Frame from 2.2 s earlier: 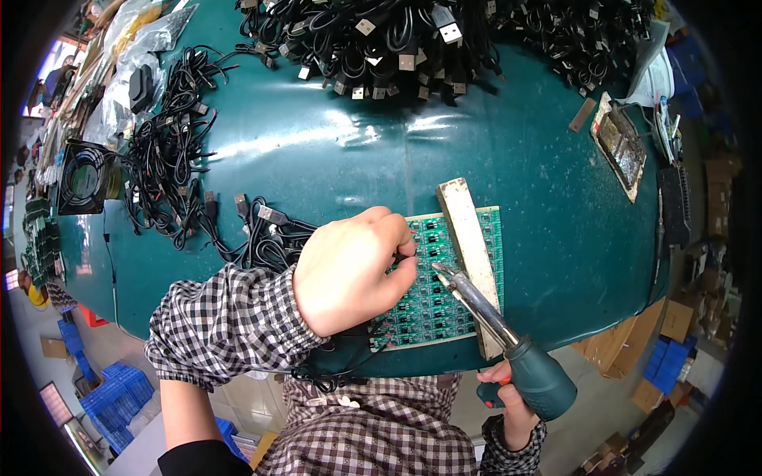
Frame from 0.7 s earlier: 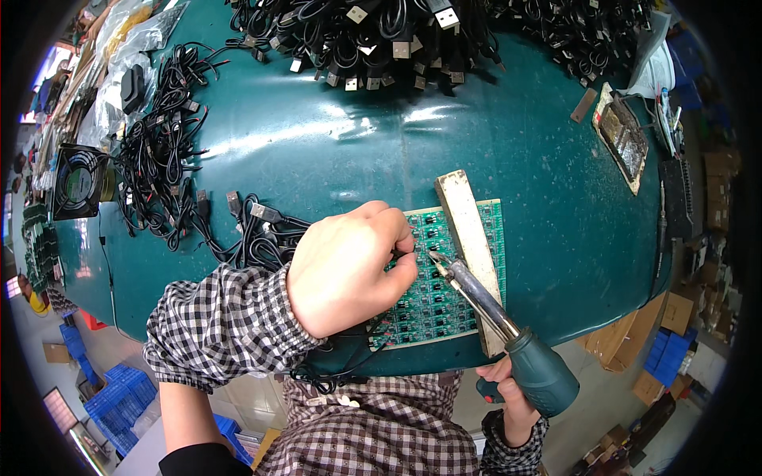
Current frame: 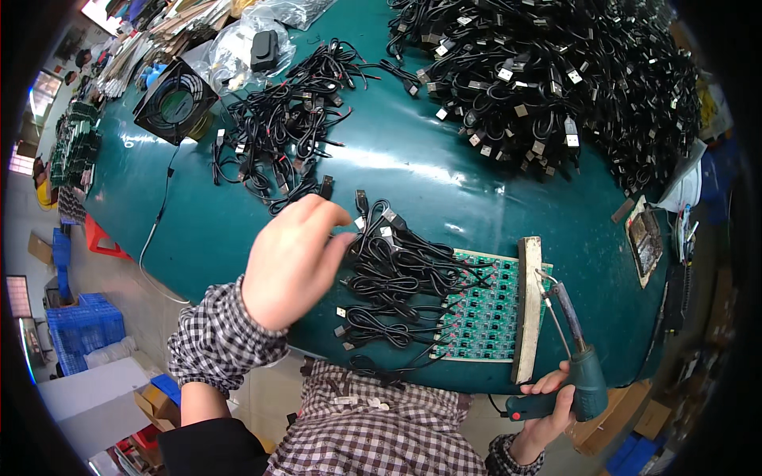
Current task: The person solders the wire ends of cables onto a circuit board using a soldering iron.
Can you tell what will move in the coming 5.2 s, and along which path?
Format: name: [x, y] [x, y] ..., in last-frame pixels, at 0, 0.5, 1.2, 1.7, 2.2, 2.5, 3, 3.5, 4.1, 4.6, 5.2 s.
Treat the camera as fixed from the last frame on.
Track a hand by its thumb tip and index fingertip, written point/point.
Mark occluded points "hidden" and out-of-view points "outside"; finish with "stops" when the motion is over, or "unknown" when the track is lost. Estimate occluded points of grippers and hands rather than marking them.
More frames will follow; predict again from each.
green soldering gun: [583, 363] [587, 368] [602, 368] [612, 356] [594, 347] [582, 349] [560, 361] [571, 368] [562, 380] [544, 388] [537, 389]
black coiled USB cable: hidden [347, 211] [395, 216] [457, 226] [500, 344] [494, 367] [481, 366] [390, 263] [389, 254] stops
black coiled USB cable: hidden [370, 207] [418, 169] [406, 170] stops
left hand: [341, 238]/[340, 220] [342, 226]/[359, 186] [393, 230]/[411, 230] [465, 222]/[462, 209] [494, 354]/[506, 346] [487, 373]/[497, 366] [474, 371]/[482, 368] [477, 295]/[475, 289] stops
right hand: [571, 384]/[567, 360] [570, 389]/[568, 365] [589, 388]/[580, 364] [599, 379]/[588, 351] [530, 367]/[565, 332] [523, 364]/[555, 337] [498, 379]/[527, 356] [522, 382]/[543, 362] [538, 397]/[532, 381] [523, 405]/[516, 394] [514, 406]/[510, 400]

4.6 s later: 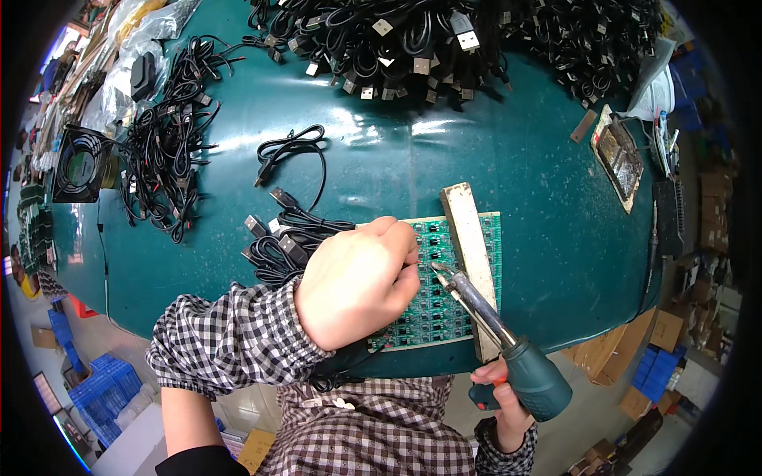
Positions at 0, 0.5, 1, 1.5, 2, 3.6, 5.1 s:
left hand: [405, 268]/[401, 257] [404, 268]/[402, 259] [406, 268]/[403, 259] [405, 267]/[402, 258] [404, 268]/[397, 260] [408, 277]/[397, 273] [410, 275]/[400, 272]
right hand: [499, 385]/[492, 369] [490, 385]/[488, 375] [489, 383]/[487, 374] [492, 385]/[490, 376] [511, 383]/[499, 361] [481, 387]/[481, 384] [494, 387]/[489, 377]

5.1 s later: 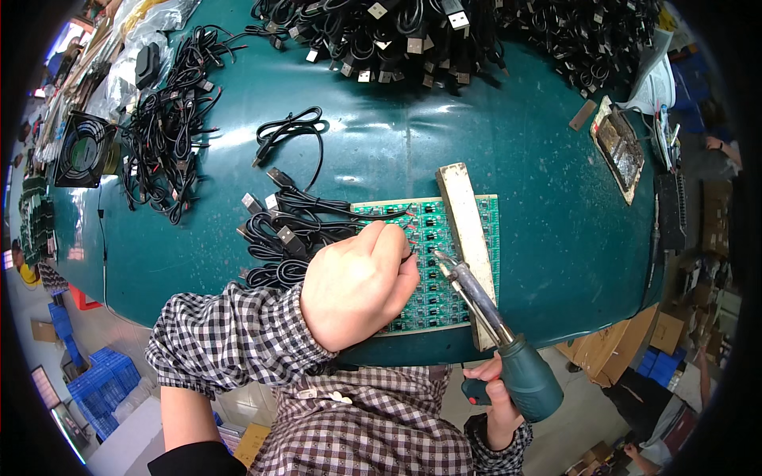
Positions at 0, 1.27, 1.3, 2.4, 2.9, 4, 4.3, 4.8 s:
green soldering gun: [518, 358] [562, 330] [563, 331] [538, 304] [506, 308] [508, 323] [521, 322] [543, 328]
black coiled USB cable: [283, 239] [301, 239] [301, 239] hidden hidden hidden hidden hidden
black coiled USB cable: [288, 127] [298, 135] [301, 135] [428, 330] [415, 329] [410, 358] [411, 346] [296, 354]
left hand: [406, 260]/[395, 255] [313, 137]/[315, 120] [311, 140]/[310, 125] [441, 326]/[436, 321] [434, 332]/[430, 324] [422, 361]/[417, 353] [432, 347]/[428, 339] [390, 277]/[385, 266]
right hand: [491, 379]/[487, 370] [546, 354]/[535, 325] [546, 356]/[535, 327] [459, 328]/[488, 300] [448, 323]/[468, 312] [445, 342]/[461, 324] [451, 337]/[474, 325] [476, 354]/[504, 327]

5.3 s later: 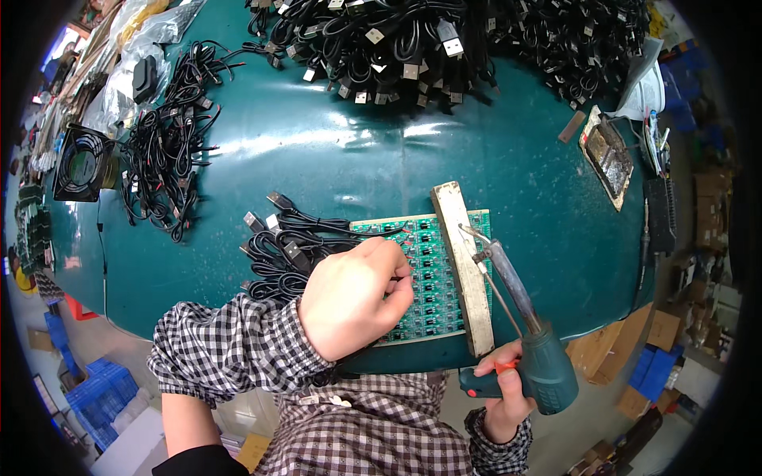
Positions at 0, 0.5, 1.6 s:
green soldering gun: [543, 351] [528, 364] [507, 371]
right hand: [505, 371]/[509, 348] [503, 386]/[497, 363] [479, 391]/[478, 383]

